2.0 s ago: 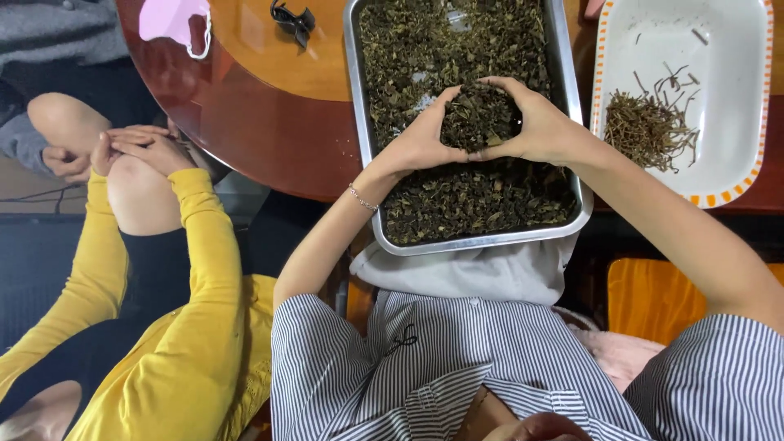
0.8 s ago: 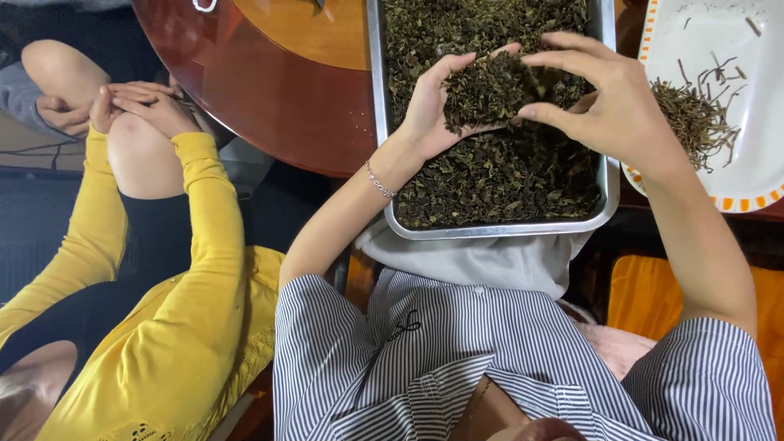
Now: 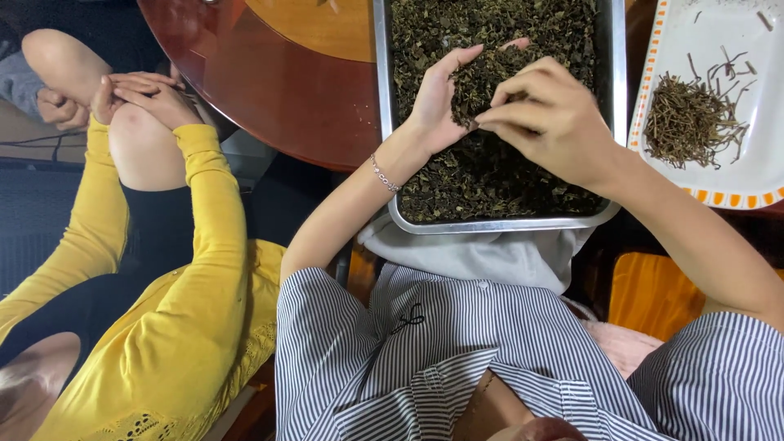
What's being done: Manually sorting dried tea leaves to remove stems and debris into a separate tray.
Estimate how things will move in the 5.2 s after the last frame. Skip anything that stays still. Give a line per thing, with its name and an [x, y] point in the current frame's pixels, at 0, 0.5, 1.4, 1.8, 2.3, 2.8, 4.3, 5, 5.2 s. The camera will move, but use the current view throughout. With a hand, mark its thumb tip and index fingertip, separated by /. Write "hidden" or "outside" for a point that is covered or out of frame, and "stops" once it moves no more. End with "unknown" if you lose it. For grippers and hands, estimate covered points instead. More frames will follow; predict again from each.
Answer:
handful of dried tea leaves: [484, 83] [495, 85] [502, 83] [503, 82] [512, 70] [500, 73] [517, 75] stops
left hand: [480, 49]/[524, 43] [481, 47]/[528, 44] [488, 45]/[533, 42] [490, 47]/[535, 41] [498, 30]/[549, 23] [501, 34]/[528, 68] [502, 35]/[550, 29] [506, 38]/[549, 36] [503, 40]/[550, 39]
right hand: [486, 121]/[482, 114] [542, 81]/[540, 71] [729, 73]/[730, 71] [702, 121]/[722, 103] [533, 96]/[526, 81] [503, 87]/[498, 80] [570, 52]/[575, 37] [551, 71]/[547, 68] [557, 63]/[559, 60]

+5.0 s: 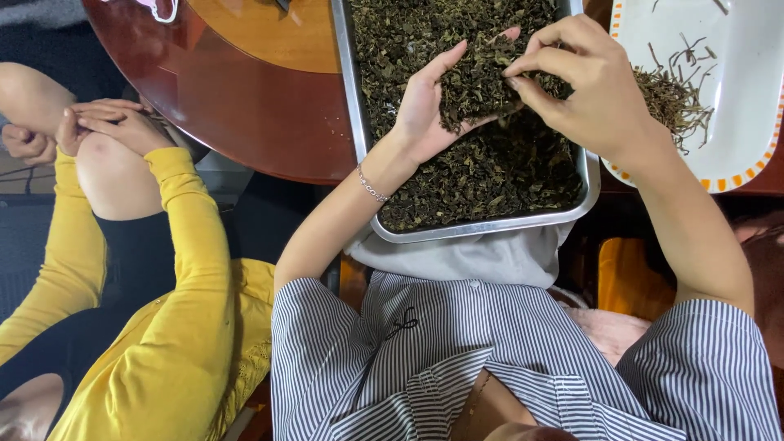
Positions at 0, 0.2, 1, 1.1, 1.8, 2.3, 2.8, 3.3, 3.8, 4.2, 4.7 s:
left hand: [465, 44]/[508, 39] [464, 46]/[509, 41] [467, 45]/[516, 36] [468, 44]/[517, 36] [463, 42]/[515, 34] [467, 42]/[517, 37] [464, 42]/[518, 37] [464, 43]/[514, 37] [465, 46]/[513, 39] [466, 47]/[514, 40] [486, 80]/[504, 77]
right hand: [512, 74]/[508, 71] [517, 66]/[518, 63] [546, 50]/[544, 41] [548, 47]/[545, 38] [537, 73]/[542, 71] [562, 72]/[564, 77] [585, 84]/[608, 84] [529, 83]/[533, 84] [540, 81]/[546, 82] [541, 89]/[557, 85] [533, 81]/[538, 76]

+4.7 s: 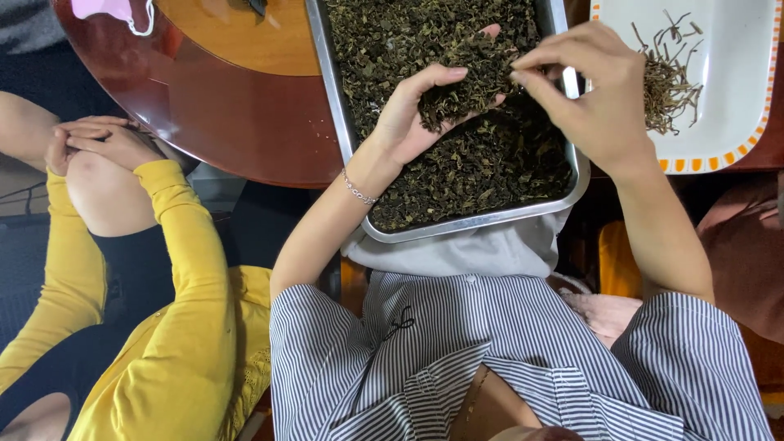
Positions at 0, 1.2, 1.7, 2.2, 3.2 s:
handful of dried tea leaves: [468, 81] [463, 78] [448, 75] [449, 77] [460, 88]
left hand: [461, 73]/[480, 69] [464, 87]/[465, 86] [451, 71]/[439, 75] [453, 74]/[462, 65] [485, 91]/[496, 61]
right hand: [510, 71]/[514, 66] [485, 93]/[495, 84] [489, 142]/[493, 129] [475, 143]/[483, 132] [502, 118]/[505, 108]

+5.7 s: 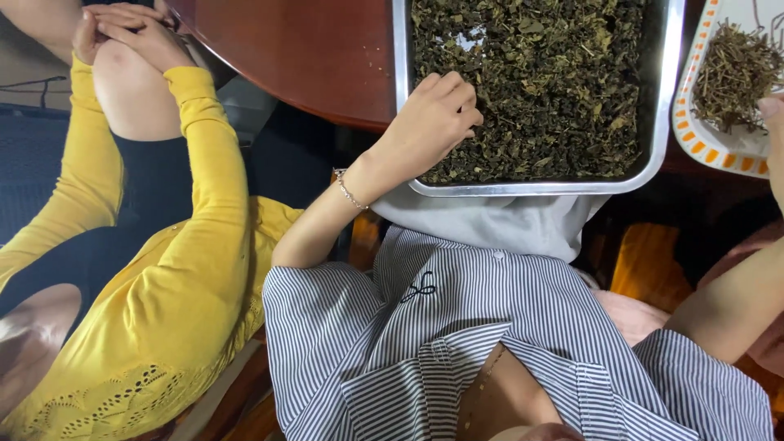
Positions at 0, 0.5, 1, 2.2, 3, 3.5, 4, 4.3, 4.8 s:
left hand: [472, 133]/[475, 118] [479, 116]/[475, 114] [530, 117]/[536, 104] [525, 45]/outside [484, 0]/outside unknown

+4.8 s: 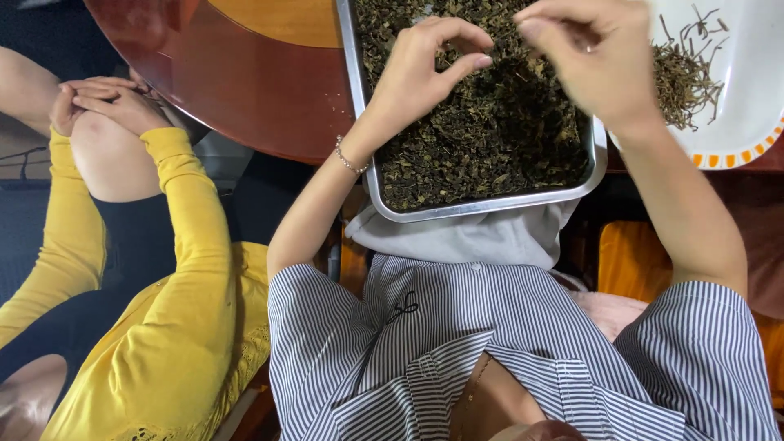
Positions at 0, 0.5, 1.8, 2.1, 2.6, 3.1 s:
left hand: [492, 59]/[492, 47] [436, 47]/[430, 50] [456, 80]/[463, 33] [441, 75]/[451, 28] [458, 92]/[470, 50] [479, 97]/[488, 73]
right hand: [522, 22]/[515, 17] [733, 69]/[702, 57] [493, 79]/[488, 18] [505, 66]/[502, 17] [504, 119]/[491, 108] [506, 93]/[502, 83]

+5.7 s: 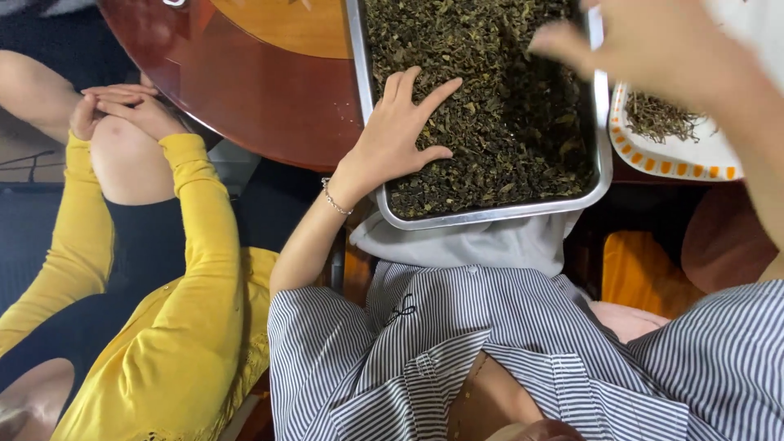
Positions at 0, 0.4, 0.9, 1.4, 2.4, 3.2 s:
handful of dried tea leaves: hidden [489, 89] [472, 84] hidden hidden hidden
left hand: [453, 153]/[458, 77] [466, 139]/[472, 58] [450, 108]/[469, 48] [455, 88]/[470, 54] [445, 70]/[470, 57] [447, 70]/[472, 57]
right hand: [526, 69]/[537, 1] [486, 120]/[504, 41] [495, 93]/[489, 56] [516, 92]/[508, 76] [446, 121]/[452, 107] [494, 93]/[489, 93]

